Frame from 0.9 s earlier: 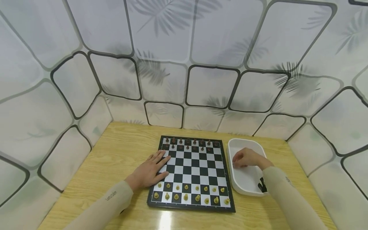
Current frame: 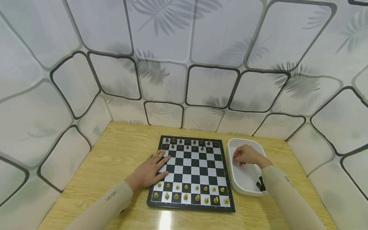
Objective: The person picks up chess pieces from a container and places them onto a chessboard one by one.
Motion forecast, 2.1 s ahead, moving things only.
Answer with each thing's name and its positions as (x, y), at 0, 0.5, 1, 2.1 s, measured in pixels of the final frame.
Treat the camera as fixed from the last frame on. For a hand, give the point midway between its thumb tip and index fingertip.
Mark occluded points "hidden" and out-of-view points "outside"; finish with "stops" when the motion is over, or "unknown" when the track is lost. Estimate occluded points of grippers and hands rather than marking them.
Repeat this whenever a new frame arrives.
dark brown chess pawn: (234, 159) (235, 151) (228, 144) hidden
right hand: (234, 160) (233, 151) (227, 144) unknown

